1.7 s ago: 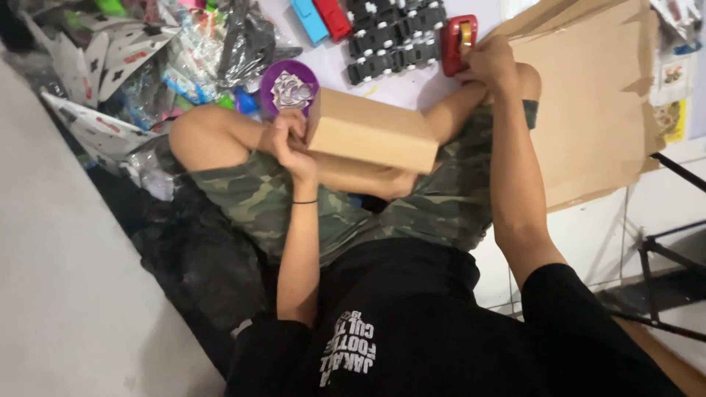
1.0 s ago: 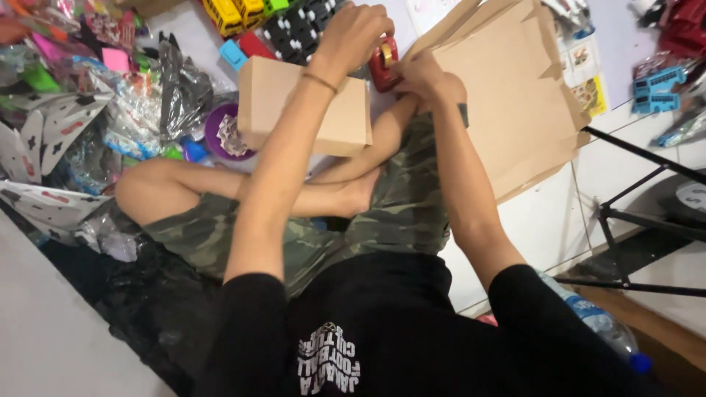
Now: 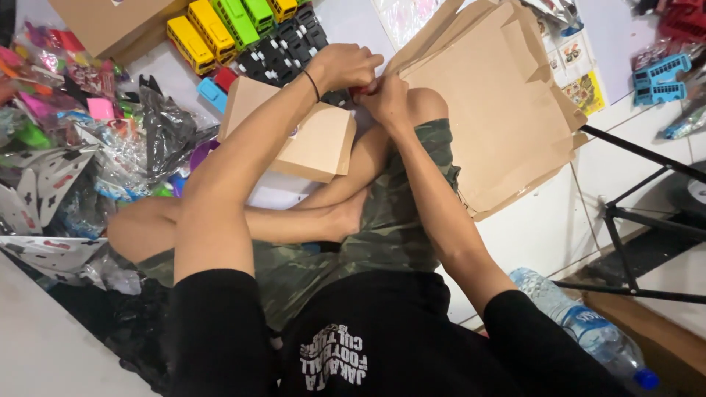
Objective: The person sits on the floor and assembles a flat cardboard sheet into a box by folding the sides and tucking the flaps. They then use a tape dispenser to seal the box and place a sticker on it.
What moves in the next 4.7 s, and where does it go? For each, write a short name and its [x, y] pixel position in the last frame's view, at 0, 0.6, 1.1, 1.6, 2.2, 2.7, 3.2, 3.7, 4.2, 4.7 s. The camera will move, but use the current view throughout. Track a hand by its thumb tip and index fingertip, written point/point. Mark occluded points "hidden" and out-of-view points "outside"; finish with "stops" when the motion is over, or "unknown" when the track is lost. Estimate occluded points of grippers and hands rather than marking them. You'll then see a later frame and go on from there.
brown cardboard box with sticker: [291, 130] [291, 130] [291, 130] [291, 130] [291, 130] [292, 129] [297, 139] [328, 158] [298, 193] [296, 277]
red tape dispenser: [362, 88] [361, 87] [365, 88] [366, 82] [366, 76] [344, 83] stops
left hand: [367, 77]/[357, 75] [363, 75]/[359, 77] [363, 71]/[363, 74] [362, 75]/[364, 79] [367, 76]/[369, 72] [258, 103]/[218, 98] [259, 201]/[204, 198] [263, 249]/[198, 234] [253, 255]/[189, 237] [248, 298]/[234, 230]
right hand: [360, 99]/[367, 98] [369, 93]/[374, 106] [375, 100]/[376, 95] [374, 101]/[377, 102] [378, 104]/[378, 103] [360, 124]/[354, 84] [343, 167]/[390, 67] [357, 193]/[400, 84] [432, 115]/[431, 112] [295, 246]/[281, 239]

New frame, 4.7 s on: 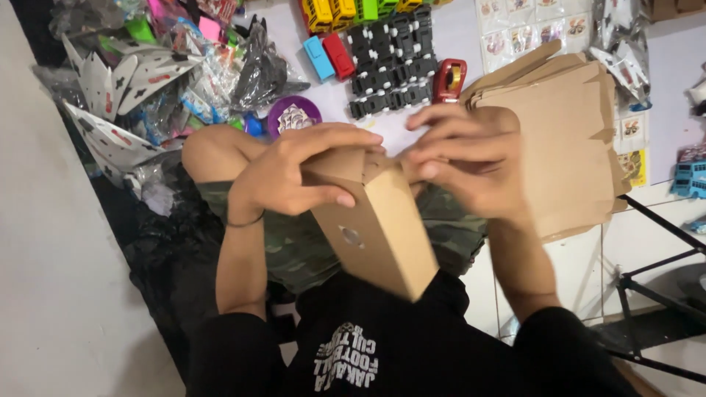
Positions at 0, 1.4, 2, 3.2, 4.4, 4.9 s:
brown cardboard box with sticker: [373, 221] [386, 247] [386, 248] [385, 249] [386, 248] [386, 216]
left hand: [354, 211]/[375, 142] [404, 222]/[414, 176] [406, 224]/[414, 180] [408, 223]/[407, 191] [410, 218]/[413, 179] [340, 164]/[372, 135]
right hand: [421, 176]/[419, 162] [418, 204]/[418, 204] [407, 198]/[404, 196] [411, 195]/[402, 185] [411, 208]/[409, 205] [415, 209]/[429, 160]

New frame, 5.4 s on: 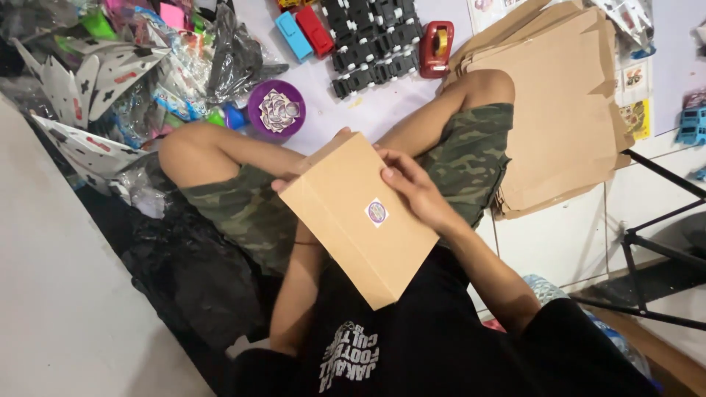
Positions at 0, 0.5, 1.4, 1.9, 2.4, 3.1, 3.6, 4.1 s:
brown cardboard box with sticker: [359, 217] [368, 203] [351, 193] [277, 202] [276, 204] [349, 81] stops
red tape dispenser: [436, 49] [436, 49] [436, 49] [436, 49] [436, 49] [436, 49] [436, 49] [447, 27]
left hand: [311, 170]/[364, 132] [305, 180]/[333, 121] [265, 189]/[311, 128] [255, 240]/[226, 194] [288, 313]/[238, 252] [379, 157]/[390, 128] [391, 134]/[383, 129] [442, 28]/[465, 7]
right hand: [382, 171]/[374, 154] [396, 218]/[414, 148] [451, 109]/[451, 99] [448, 53]/[450, 64] [443, 43]/[456, 37] [454, 33]/[459, 26] [462, 48]/[463, 48] [448, 38]/[457, 45]

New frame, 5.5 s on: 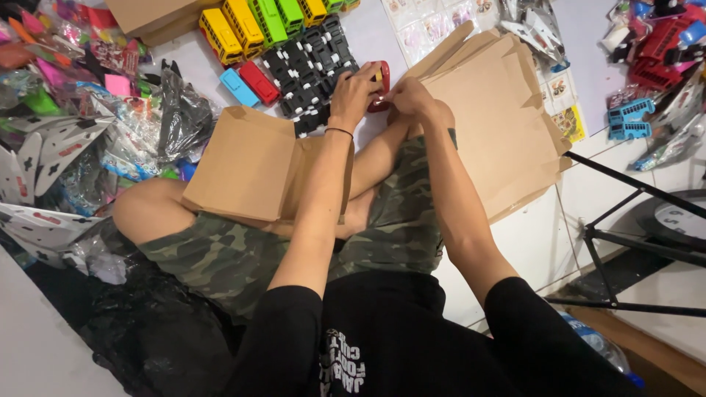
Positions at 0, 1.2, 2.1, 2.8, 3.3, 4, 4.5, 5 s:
left hand: [373, 97]/[380, 93] [367, 89]/[371, 79] [373, 92]/[365, 86] [369, 92]/[370, 88] [371, 84]/[370, 91] [366, 89]/[361, 65] [368, 94]/[358, 69] [371, 97]/[367, 87]
right hand: [393, 99]/[392, 102] [417, 74]/[412, 63] [405, 65]/[410, 52] [395, 68]/[398, 69] [375, 72]/[383, 70] [375, 82]/[381, 80] [372, 82]/[378, 79] [374, 73]/[380, 83]

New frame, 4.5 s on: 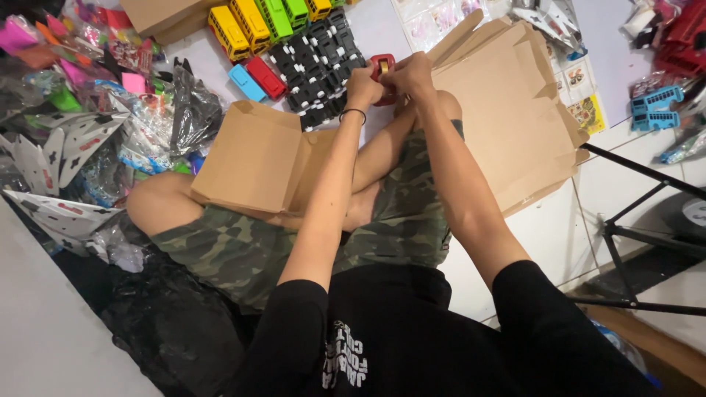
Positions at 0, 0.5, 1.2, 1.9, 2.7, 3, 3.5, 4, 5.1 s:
red tape dispenser: [383, 78] [385, 83] [386, 81] [390, 92] [385, 86] [384, 87] [382, 88] [380, 82] [380, 79]
left hand: [381, 89]/[372, 64] [384, 93]/[380, 82] [384, 91]/[377, 65] [394, 78]/[392, 80] [384, 67]/[380, 70] [384, 70]/[378, 68] [383, 68]/[377, 71] [374, 64]/[380, 66] [372, 72]/[382, 72]
right hand: [385, 78]/[391, 74] [387, 68]/[393, 79] [390, 82]/[408, 84] [383, 106]/[402, 103] [382, 94]/[395, 88] [373, 92]/[394, 88] [388, 88]/[391, 83] [388, 86]/[391, 83] [393, 87]/[400, 90]

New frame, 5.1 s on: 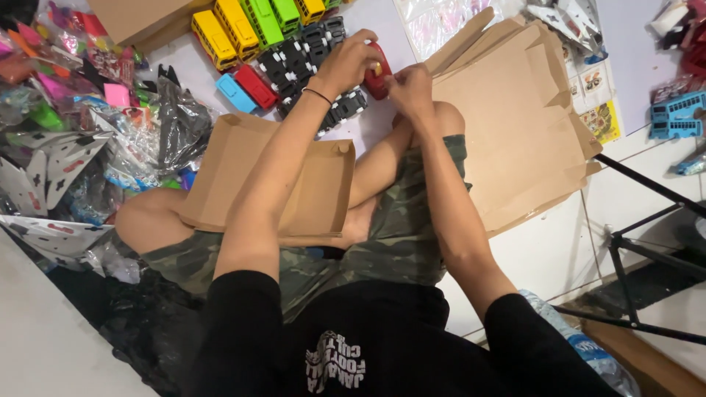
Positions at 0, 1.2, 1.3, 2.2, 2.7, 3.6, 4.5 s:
brown cardboard box with sticker: [270, 182] [270, 182] [270, 182] [270, 182] [270, 182] [249, 184] [325, 223]
red tape dispenser: [376, 72] [385, 71] [385, 71] [379, 77] [359, 71] stops
left hand: [368, 64]/[378, 64] [385, 68]/[384, 54] [384, 68]/[386, 47] [382, 70]/[378, 56] [256, 153]/[250, 153] [238, 244]/[229, 199] [256, 261]/[272, 208]
right hand: [389, 79]/[397, 83] [395, 84]/[398, 88] [394, 84]/[397, 89] [398, 86]/[397, 86] [345, 130]/[344, 105] [348, 178]/[349, 164] [298, 228]/[284, 219]

